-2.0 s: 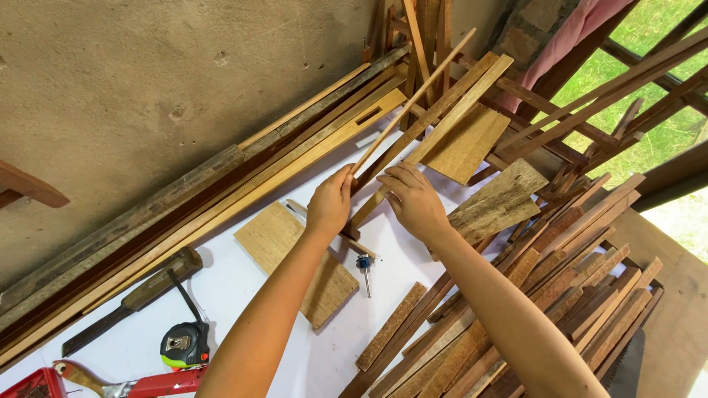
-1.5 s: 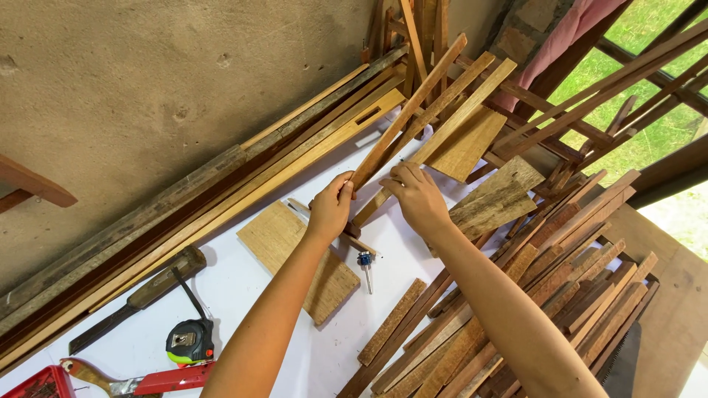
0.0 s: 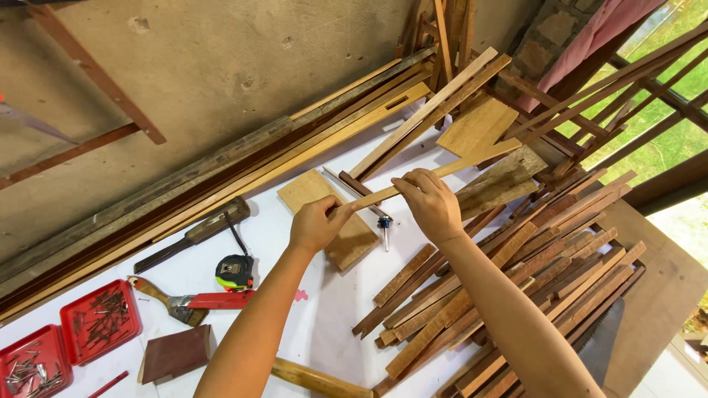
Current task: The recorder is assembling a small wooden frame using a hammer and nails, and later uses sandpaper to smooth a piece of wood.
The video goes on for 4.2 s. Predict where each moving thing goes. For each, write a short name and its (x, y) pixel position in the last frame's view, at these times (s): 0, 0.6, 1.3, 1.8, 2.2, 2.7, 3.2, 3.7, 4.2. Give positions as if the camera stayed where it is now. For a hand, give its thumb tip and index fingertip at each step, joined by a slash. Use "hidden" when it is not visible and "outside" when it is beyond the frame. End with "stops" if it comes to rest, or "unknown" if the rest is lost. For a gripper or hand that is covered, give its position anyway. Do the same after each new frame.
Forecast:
short flat wooden strip: (431, 176) (407, 205) (384, 265) (315, 316) (232, 389) outside outside outside outside
left hand: (357, 207)/(336, 221) (333, 253)/(323, 273) (287, 314)/(275, 319) outside outside outside outside outside outside
right hand: (401, 191)/(394, 179) (367, 241)/(364, 227) (342, 295)/(346, 288) outside/(233, 374) outside outside outside outside outside

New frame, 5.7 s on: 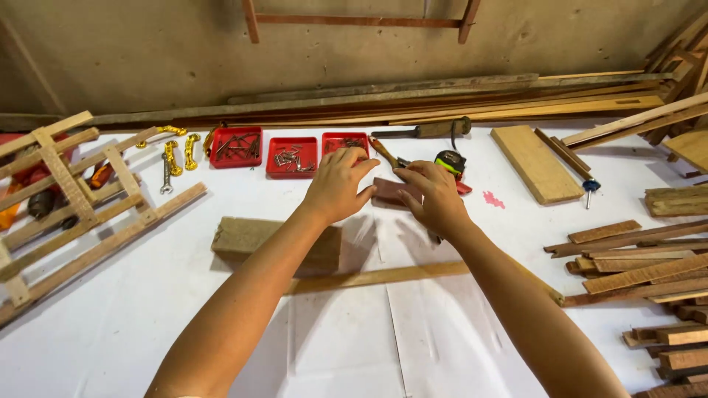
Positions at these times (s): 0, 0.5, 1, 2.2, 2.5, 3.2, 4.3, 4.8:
short flat wooden strip: (374, 277) (374, 277) (374, 277) (354, 277) (358, 277) (361, 275) (353, 278) (354, 278)
folded brown sandpaper: (393, 193) (391, 185) (391, 188) (381, 276) (396, 277) (444, 265) (411, 271) (389, 269)
left hand: (374, 189)/(376, 163) (388, 198)/(381, 177) (384, 196)/(387, 170) (362, 292)/(374, 265) (364, 288)/(371, 264) (369, 286)/(371, 276) (371, 285)/(370, 270) (371, 286)/(366, 275)
right hand: (401, 195)/(398, 171) (389, 187)/(388, 178) (389, 194)/(388, 176) (372, 305)/(366, 281) (385, 303)/(381, 281) (430, 284)/(428, 266) (396, 294)/(400, 276) (374, 292)/(380, 273)

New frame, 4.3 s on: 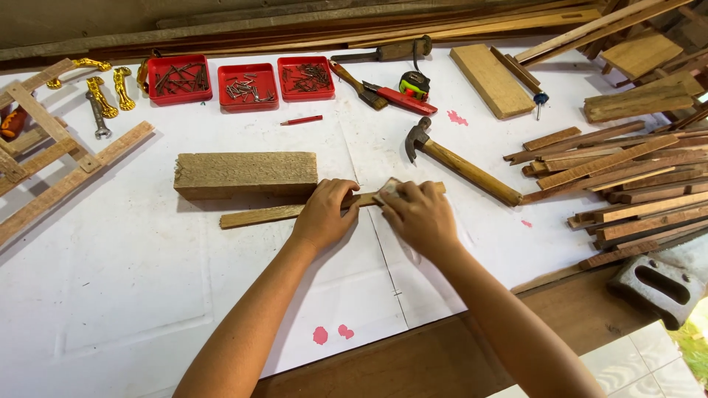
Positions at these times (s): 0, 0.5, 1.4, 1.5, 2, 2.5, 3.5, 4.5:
short flat wooden strip: (335, 206) (336, 206) (364, 196) (366, 196) (368, 197) (369, 197) (371, 198) (366, 195)
folded brown sandpaper: (392, 192) (370, 193) (392, 186) (392, 187) (323, 203) (323, 203) (288, 211) (263, 204)
left hand: (358, 205)/(356, 191) (358, 206)/(352, 196) (321, 212)/(319, 202) (308, 214)/(305, 196) (311, 214)/(308, 189) (311, 215)/(307, 205) (252, 214)/(259, 214) (246, 213)/(256, 192)
right hand: (381, 211)/(384, 195) (361, 211)/(364, 195) (384, 205)/(384, 190) (384, 204)/(382, 190) (320, 221)/(316, 203) (320, 221)/(323, 208) (290, 231)/(286, 215) (263, 227)/(259, 211)

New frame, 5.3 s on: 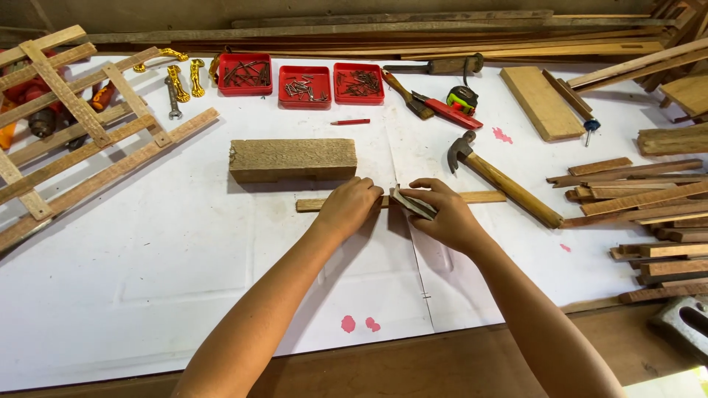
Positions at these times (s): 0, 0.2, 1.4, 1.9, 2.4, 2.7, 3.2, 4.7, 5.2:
short flat wooden strip: (400, 201) (397, 201) (354, 201) stops
folded brown sandpaper: (413, 202) (412, 199) (397, 186) (395, 191) (431, 184) (441, 183) (438, 178) (415, 183) (410, 186)
left hand: (369, 200)/(374, 197) (367, 203)/(374, 195) (344, 212)/(337, 200) (343, 212)/(337, 200) (402, 204)/(397, 188) (408, 198)/(405, 187) (411, 196)/(404, 188) (403, 197)/(403, 179) (360, 208)/(358, 195)
right hand: (413, 221)/(401, 191) (412, 216)/(400, 188) (391, 203)/(395, 190) (388, 208)/(393, 194) (421, 199)/(429, 189) (433, 199)/(436, 184) (430, 193)/(434, 183) (408, 196)/(415, 187) (403, 202)/(405, 191)

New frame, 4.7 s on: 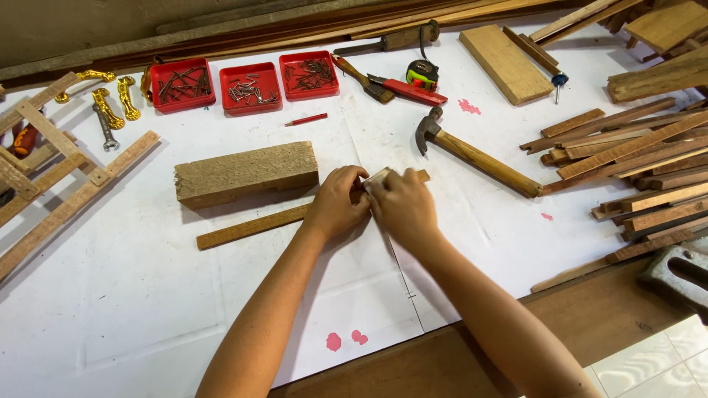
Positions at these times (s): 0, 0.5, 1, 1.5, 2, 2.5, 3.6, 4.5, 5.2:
short flat wooden strip: (316, 209) (316, 209) (312, 209) (311, 209) (314, 210) (310, 208) (308, 212) (290, 216) (286, 220)
folded brown sandpaper: (378, 180) (373, 185) (326, 199) (327, 198) (347, 192) (329, 204) (296, 217) (214, 238) (229, 238)
left hand: (368, 198)/(364, 179) (323, 217)/(320, 203) (312, 216)/(306, 204) (312, 218)/(306, 208) (310, 217)/(303, 207) (274, 227)/(273, 212) (258, 230)/(257, 209) (190, 253)/(183, 226) (183, 260)/(167, 214)
right hand: (373, 196)/(379, 184) (368, 203)/(369, 190) (322, 221)/(325, 206) (324, 218)/(329, 205) (342, 211)/(344, 200) (351, 220)/(328, 206) (315, 230)/(295, 217) (241, 248)/(216, 239) (259, 246)/(234, 242)

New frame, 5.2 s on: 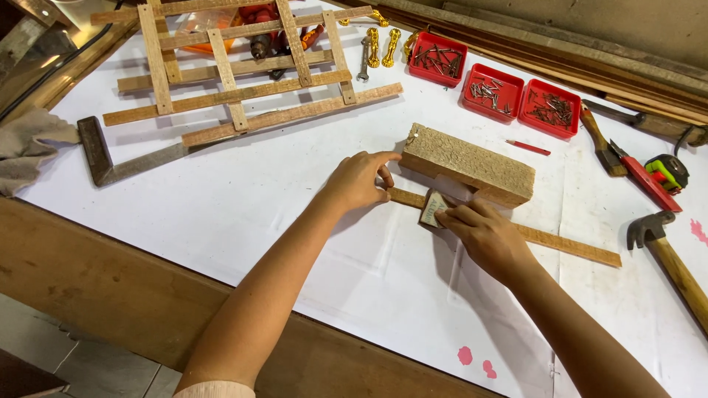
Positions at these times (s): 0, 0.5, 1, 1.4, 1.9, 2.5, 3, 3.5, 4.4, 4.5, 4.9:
short flat wooden strip: (496, 227) (491, 221) (489, 221) (499, 228) (509, 228) (509, 228) (510, 232) (512, 230) (511, 227) (500, 223) (486, 221)
folded brown sandpaper: (437, 208) (413, 196) (399, 185) (412, 190) (466, 211) (450, 208) (419, 199) (491, 226) (587, 253) (579, 249) (608, 255)
left hand: (387, 200)/(401, 158) (385, 198)/(396, 157) (379, 191)/(393, 160) (390, 194)/(412, 175) (401, 197)/(415, 191) (399, 197)/(407, 192) (402, 199)/(411, 177) (399, 196)/(415, 193) (505, 233)/(503, 220) (522, 242)/(522, 222) (538, 242)/(537, 231)
right hand: (457, 231)/(439, 214) (430, 215)/(413, 202) (414, 205)/(396, 187) (427, 209)/(410, 192) (481, 230)/(460, 213) (469, 229)/(446, 213) (439, 220)/(415, 203) (505, 250)/(486, 228) (599, 276)/(583, 255) (589, 272)/(573, 251) (618, 276)/(599, 254)

